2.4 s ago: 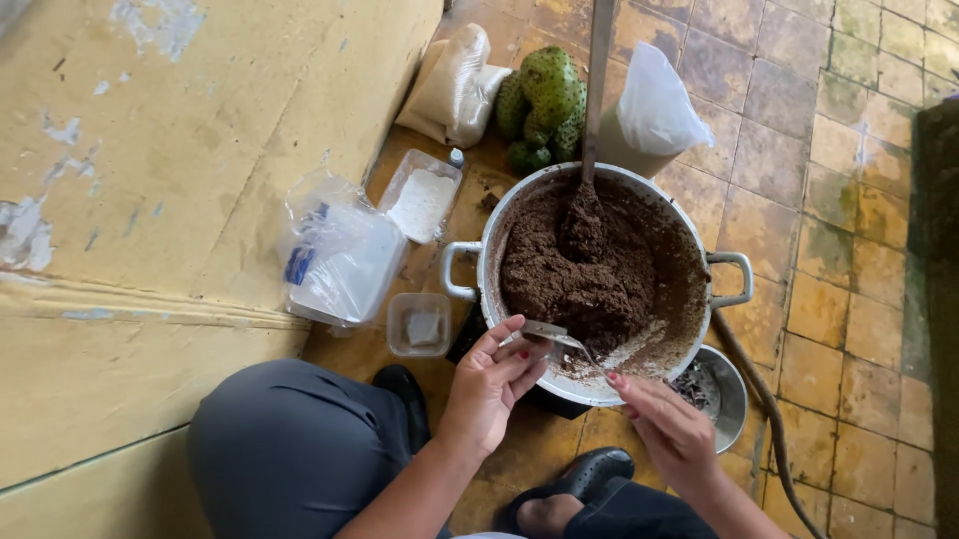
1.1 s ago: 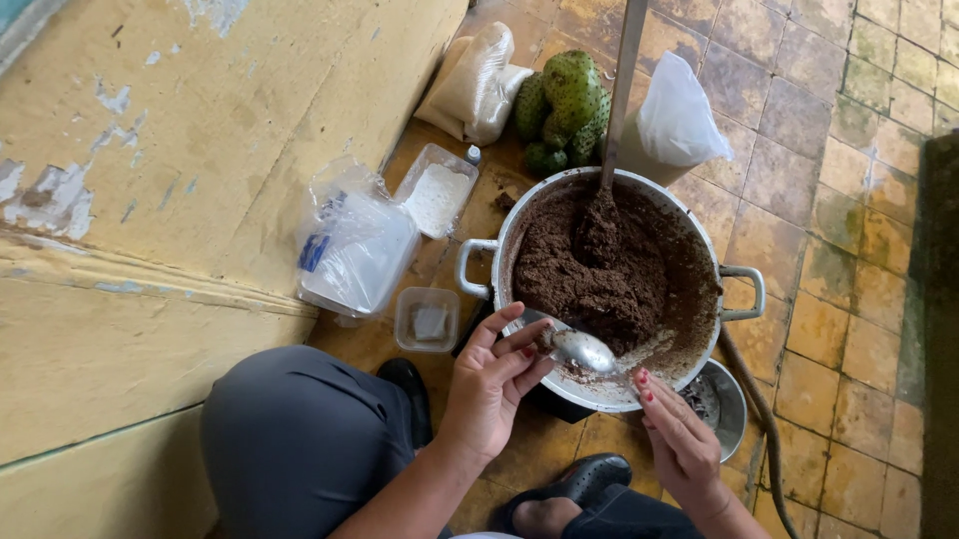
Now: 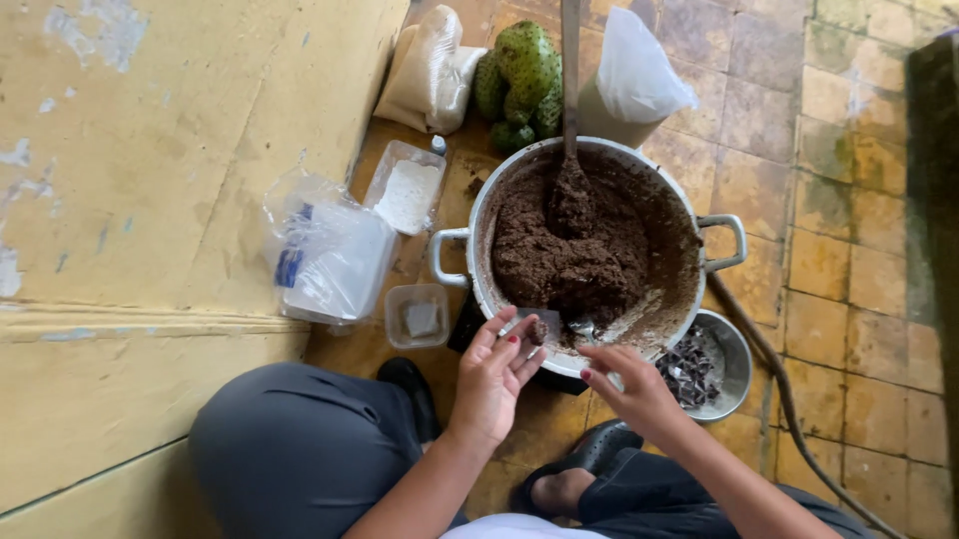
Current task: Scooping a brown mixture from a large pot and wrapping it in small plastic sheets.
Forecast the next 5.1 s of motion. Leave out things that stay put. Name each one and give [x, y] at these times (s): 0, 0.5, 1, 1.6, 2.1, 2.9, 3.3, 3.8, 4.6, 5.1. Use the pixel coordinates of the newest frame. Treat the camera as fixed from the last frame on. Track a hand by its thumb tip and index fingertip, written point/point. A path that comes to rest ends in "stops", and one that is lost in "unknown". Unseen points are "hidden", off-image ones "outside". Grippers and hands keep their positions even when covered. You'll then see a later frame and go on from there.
small clear plastic wrapper: [538, 328] [561, 352] [559, 366] [561, 369] [571, 372] [570, 370] [574, 387] [573, 389] [572, 390] [566, 376]
left hand: [516, 340]/[512, 312] [541, 358]/[545, 333] [541, 358]/[549, 355] [554, 380]/[556, 354] [569, 381]/[570, 360] [557, 370]/[561, 359] [561, 391]/[572, 378] [562, 391]/[575, 376] [577, 396]/[584, 380] [558, 380]/[569, 359]
right hand: [585, 376]/[578, 347] [575, 373]/[571, 353] [581, 378]/[564, 360] [587, 375]/[567, 352] [587, 379]/[579, 361] [596, 384]/[591, 383] [584, 391]/[574, 347] [593, 389]/[548, 349] [582, 385]/[561, 348] [567, 392]/[576, 377]

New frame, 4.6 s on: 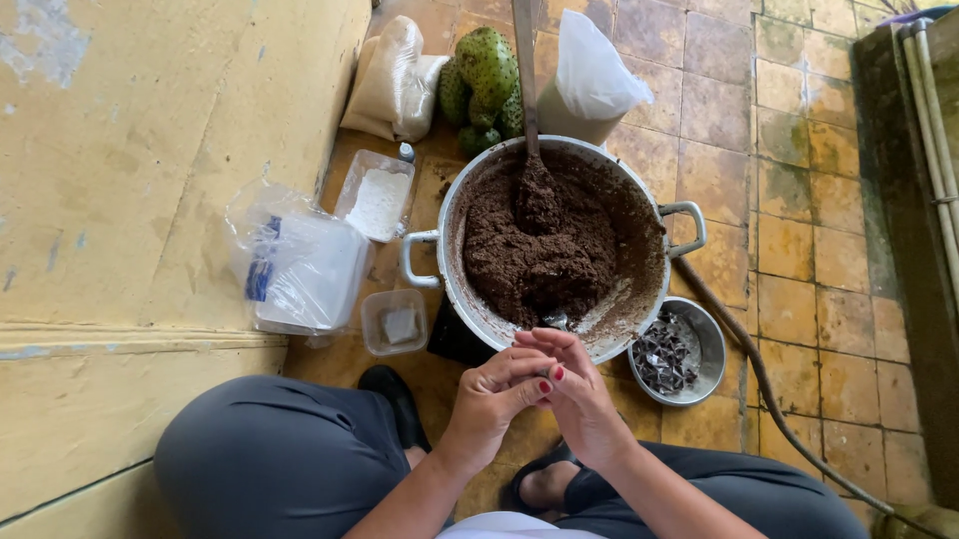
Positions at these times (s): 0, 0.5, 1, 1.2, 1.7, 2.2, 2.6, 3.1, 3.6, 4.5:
small clear plastic wrapper: [547, 377] [540, 364] [543, 375] [545, 378] [540, 378] [537, 364] [528, 355] [507, 339] [495, 339] [495, 345]
left hand: [551, 382]/[557, 366] [532, 368]/[543, 348] [534, 367]/[538, 354] [533, 367]/[535, 362] [533, 365]/[534, 371] [528, 356]/[525, 349] [520, 354]/[521, 341] [498, 344]/[499, 331] [486, 343]/[488, 331] [488, 349]/[490, 338]
right hand: [555, 371]/[535, 337] [542, 380]/[550, 364] [554, 368]/[553, 366] [556, 370]/[555, 374] [552, 373]/[553, 379] [552, 372]/[549, 343] [539, 373]/[535, 352] [520, 353]/[515, 338] [504, 342]/[500, 332] [509, 344]/[504, 342]

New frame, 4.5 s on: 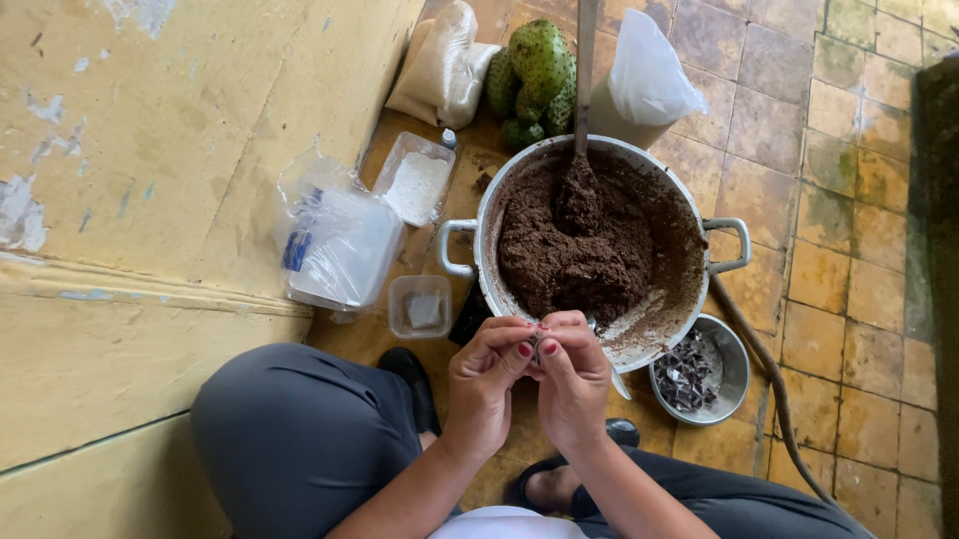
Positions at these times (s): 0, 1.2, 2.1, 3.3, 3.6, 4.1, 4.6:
left hand: [527, 348]/[530, 337] [534, 359]/[529, 353] [536, 361]/[532, 357] [528, 349]/[525, 320] [506, 341]/[526, 345] [535, 356]/[533, 349] [535, 357]/[531, 354]

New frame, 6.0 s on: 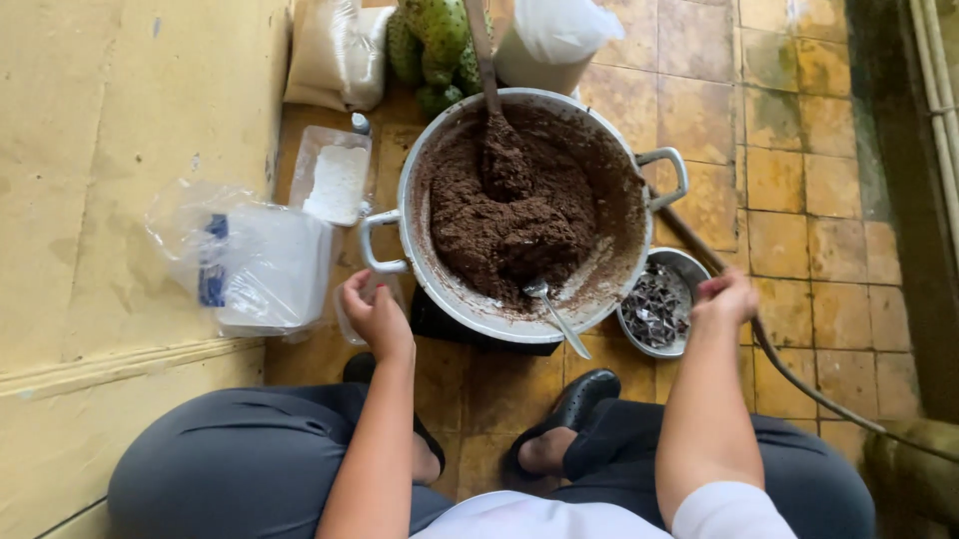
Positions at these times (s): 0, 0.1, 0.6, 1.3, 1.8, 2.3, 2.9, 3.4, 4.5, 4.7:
small metal spoon: [554, 314] [554, 314] [554, 314] [554, 314] [554, 287] stops
small clear plastic wrapper: [710, 290] [675, 301] hidden hidden hidden hidden hidden hidden hidden hidden
left hand: [380, 292]/[365, 273] [369, 298]/[364, 282] [381, 306]/[357, 298] [368, 297]/[373, 301] [369, 289]/[368, 302] [372, 290]/[369, 297] [365, 297]/[357, 287] [365, 283]/[363, 285] stops
right hand: [726, 269]/[750, 275] [678, 284]/[694, 279] [711, 294]/[714, 286] [564, 333]/[573, 311] [564, 307]/[564, 299] [565, 308]/[569, 302] [560, 307]/[562, 298] stops

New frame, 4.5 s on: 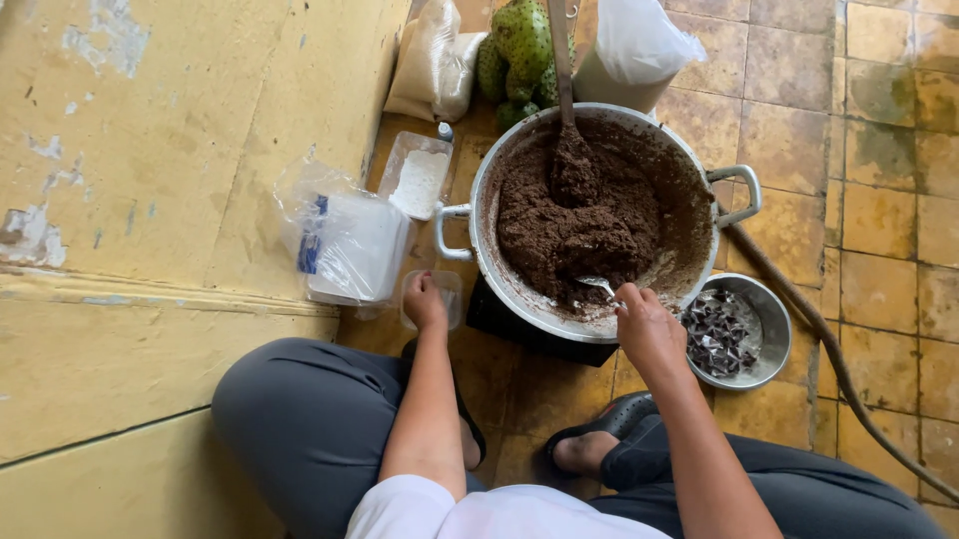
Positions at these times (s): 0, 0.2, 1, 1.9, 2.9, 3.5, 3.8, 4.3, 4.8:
small clear plastic wrapper: hidden hidden [455, 275] [525, 278] stops
left hand: [425, 275]/[427, 270] [429, 276]/[430, 268] [472, 275]/[410, 240] [512, 284]/[519, 266] [505, 286]/[516, 269] [504, 291]/[518, 268] stops
right hand: [618, 311]/[618, 301] [618, 311]/[618, 300] [618, 312]/[609, 304] [622, 313]/[613, 311] [629, 315]/[621, 318] [633, 320]/[626, 317] [632, 320]/[626, 318] [631, 321]/[620, 314] [638, 322]/[625, 310]

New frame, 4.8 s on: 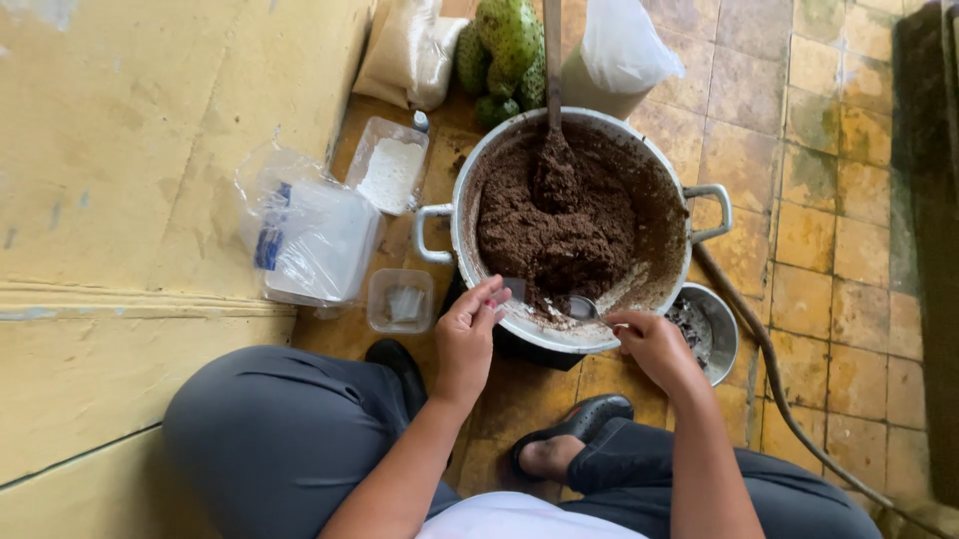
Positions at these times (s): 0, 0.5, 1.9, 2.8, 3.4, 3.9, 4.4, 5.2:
small metal spoon: [601, 317] [581, 306] [567, 333] [578, 326] [595, 337] stops
small clear plastic wrapper: [509, 292] [516, 297] [516, 301] [525, 302] [541, 326] [545, 336] [567, 333] [646, 319]
left hand: [492, 306]/[501, 280] [513, 311]/[508, 280] [518, 324]/[508, 279] [510, 322]/[508, 283] [520, 315]/[526, 302] [524, 322]/[533, 320] [567, 348]/[571, 310] [654, 340]/[662, 293]
right hand: [616, 337]/[602, 323] [596, 349]/[589, 320] [568, 357]/[568, 345] [575, 333]/[570, 318] [556, 340]/[555, 323] [568, 340]/[553, 323] [597, 336]/[582, 316] [689, 337]/[691, 331]

